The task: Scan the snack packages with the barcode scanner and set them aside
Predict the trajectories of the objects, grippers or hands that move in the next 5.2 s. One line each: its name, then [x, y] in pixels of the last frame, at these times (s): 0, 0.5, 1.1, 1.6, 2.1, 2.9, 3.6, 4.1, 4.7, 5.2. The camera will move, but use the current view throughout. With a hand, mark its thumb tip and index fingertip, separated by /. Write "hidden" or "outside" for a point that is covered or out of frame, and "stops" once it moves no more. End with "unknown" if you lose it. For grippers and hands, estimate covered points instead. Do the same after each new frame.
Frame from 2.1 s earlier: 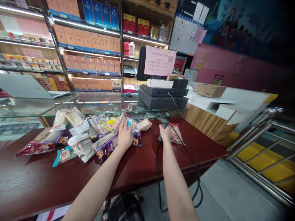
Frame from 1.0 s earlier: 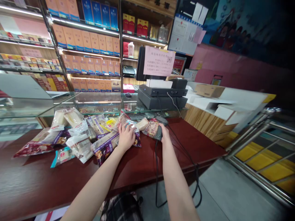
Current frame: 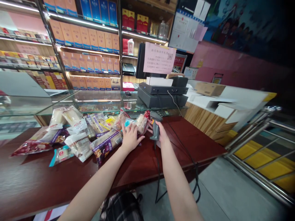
black barcode scanner: [156, 125] [151, 126] [149, 126] [149, 126] [150, 125] [151, 124] [145, 126] [133, 126] [132, 124] [128, 124]
red and clear snack bag: [142, 123] [132, 122] [131, 122] [130, 120] [123, 114] [115, 117] [110, 116] [100, 115] [99, 119] [99, 119]
small white snack packet: [142, 123] [142, 123] [142, 123] [142, 123] [142, 123] [142, 123] hidden hidden [123, 120] [124, 121]
teal-edged snack packet: [129, 123] hidden hidden hidden [131, 127] [131, 127] [130, 126] [119, 128] [123, 140] [131, 159]
left hand: [143, 136]/[139, 127] [126, 123]/[126, 126] [127, 123]/[126, 125] [127, 124]/[126, 123] [121, 122]/[119, 119] [130, 127]/[129, 123] [120, 125]/[122, 117] [107, 122]/[111, 119] [121, 123]/[123, 123] [131, 129]/[126, 123]
right hand: [155, 122]/[152, 121] [150, 124]/[146, 125] [147, 126]/[143, 125] [147, 126]/[143, 125] [150, 124]/[146, 125] [149, 122]/[149, 121] [144, 124]/[142, 123] [131, 124]/[130, 123] [136, 121]/[129, 122] [131, 122]/[126, 122]

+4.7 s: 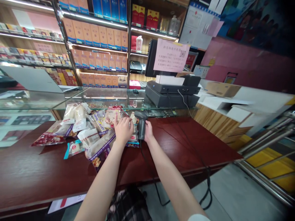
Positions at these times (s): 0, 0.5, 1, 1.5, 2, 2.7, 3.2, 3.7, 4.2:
black barcode scanner: [142, 123] [138, 122] [122, 117] [124, 118] [129, 120] [132, 121] [131, 121] [134, 123] [138, 126]
small white snack packet: [133, 118] [135, 119] [136, 121] [138, 121] [144, 122] [152, 120] [152, 124] stops
teal-edged snack packet: [133, 139] [141, 158] stops
left hand: [131, 122]/[133, 121] [140, 127]/[135, 121] [127, 118]/[127, 118] [125, 116]/[129, 117] [128, 116]/[134, 119] [131, 117]/[138, 122] [130, 116]/[136, 122] [132, 117]/[139, 125] [136, 119]/[143, 126]
right hand: [146, 120]/[138, 121] [141, 120]/[136, 121] [139, 123]/[142, 117] [138, 126]/[143, 121] [147, 122]/[153, 117] [155, 117]/[150, 115] [156, 116]/[151, 117] [158, 119]/[154, 117] [157, 119]/[154, 117]

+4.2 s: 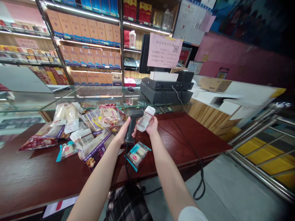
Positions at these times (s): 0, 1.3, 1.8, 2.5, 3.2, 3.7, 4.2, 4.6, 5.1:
black barcode scanner: [132, 123] [123, 119] [120, 118] [119, 119] [120, 119] [120, 120] [122, 121] [131, 126] [135, 129]
small white snack packet: [146, 119] [168, 117] [154, 119] [165, 125] stops
teal-edged snack packet: [137, 155] [137, 155] [137, 155] [137, 155] [144, 141] [144, 131] [151, 122] stops
left hand: [131, 117]/[138, 124] [119, 113]/[128, 116] [116, 113]/[126, 116] [115, 113]/[126, 117] [116, 115]/[127, 118] [117, 115]/[127, 118] [120, 115]/[128, 119] [130, 119]/[138, 125] [136, 122]/[141, 130]
right hand: [152, 116]/[149, 114] [157, 120]/[172, 117] [150, 122]/[153, 116] [143, 128]/[143, 128] [146, 127]/[148, 124] [142, 133]/[146, 128] [156, 122]/[155, 119] stops

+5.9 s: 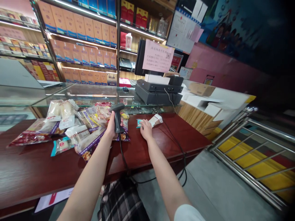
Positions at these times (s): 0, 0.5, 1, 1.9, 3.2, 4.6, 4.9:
black barcode scanner: [118, 117] [118, 117] [121, 120] [120, 119] [126, 123] [114, 116] [112, 115]
teal-edged snack packet: [141, 123] [148, 122] [148, 122] [148, 122] hidden hidden hidden
purple and clear snack bag: [124, 135] [124, 135] [125, 135] [134, 127] [141, 119] [146, 122] [148, 121]
left hand: [114, 110]/[123, 114] [114, 110]/[122, 114] [119, 113]/[125, 119] [116, 112]/[124, 117] [126, 117]/[130, 124] [109, 110]/[118, 114] [107, 110]/[116, 115]
right hand: [143, 127]/[140, 122] [141, 126]/[141, 121] [127, 134]/[131, 135] [142, 124]/[144, 122] [145, 127]/[145, 121] [139, 129]/[136, 122] [129, 120]/[127, 112]

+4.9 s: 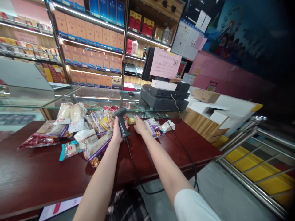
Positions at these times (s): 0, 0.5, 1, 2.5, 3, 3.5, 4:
black barcode scanner: [122, 120] [122, 121] [128, 124] [135, 126] [113, 112] [107, 119] [111, 120]
red and clear snack bag: [111, 115] [111, 115] [111, 115] [111, 115] [111, 115] [123, 121] [130, 120]
small yellow snack packet: [131, 120] [135, 123] [145, 119] [148, 118] [142, 126] [144, 125] [144, 125]
left hand: [117, 115]/[125, 120] [118, 116]/[126, 119] [126, 117]/[131, 123] [133, 120]/[140, 126] [109, 104]/[116, 112] [104, 113]/[113, 119] [108, 115]/[116, 123]
right hand: [136, 126]/[134, 117] [137, 128]/[138, 124] [149, 121]/[148, 121] [151, 121]/[150, 119] [143, 128]/[142, 125] [131, 132]/[128, 124] [134, 128]/[133, 122]

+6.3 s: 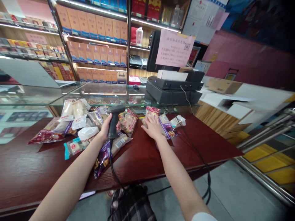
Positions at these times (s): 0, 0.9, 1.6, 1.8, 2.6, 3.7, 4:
black barcode scanner: [114, 119] [113, 119] [113, 118] [113, 117] [124, 116] [126, 120] [126, 120]
red and clear snack bag: [152, 117] [160, 121] [160, 121] [160, 121] hidden hidden hidden
red and clear snack bag: [129, 122] [129, 123] [137, 117] [139, 115] [160, 106] [158, 106] [163, 116]
left hand: [113, 113]/[121, 120] [111, 112]/[117, 121] [111, 112]/[117, 120] [110, 111]/[117, 118] [123, 112]/[131, 116] [126, 113]/[133, 120] [125, 113]/[133, 120]
right hand: [143, 125]/[144, 119] [129, 135]/[132, 126] [141, 122]/[141, 118] [144, 118]/[145, 116] [159, 113]/[159, 112] [162, 114]/[164, 110] [162, 119]/[161, 114]

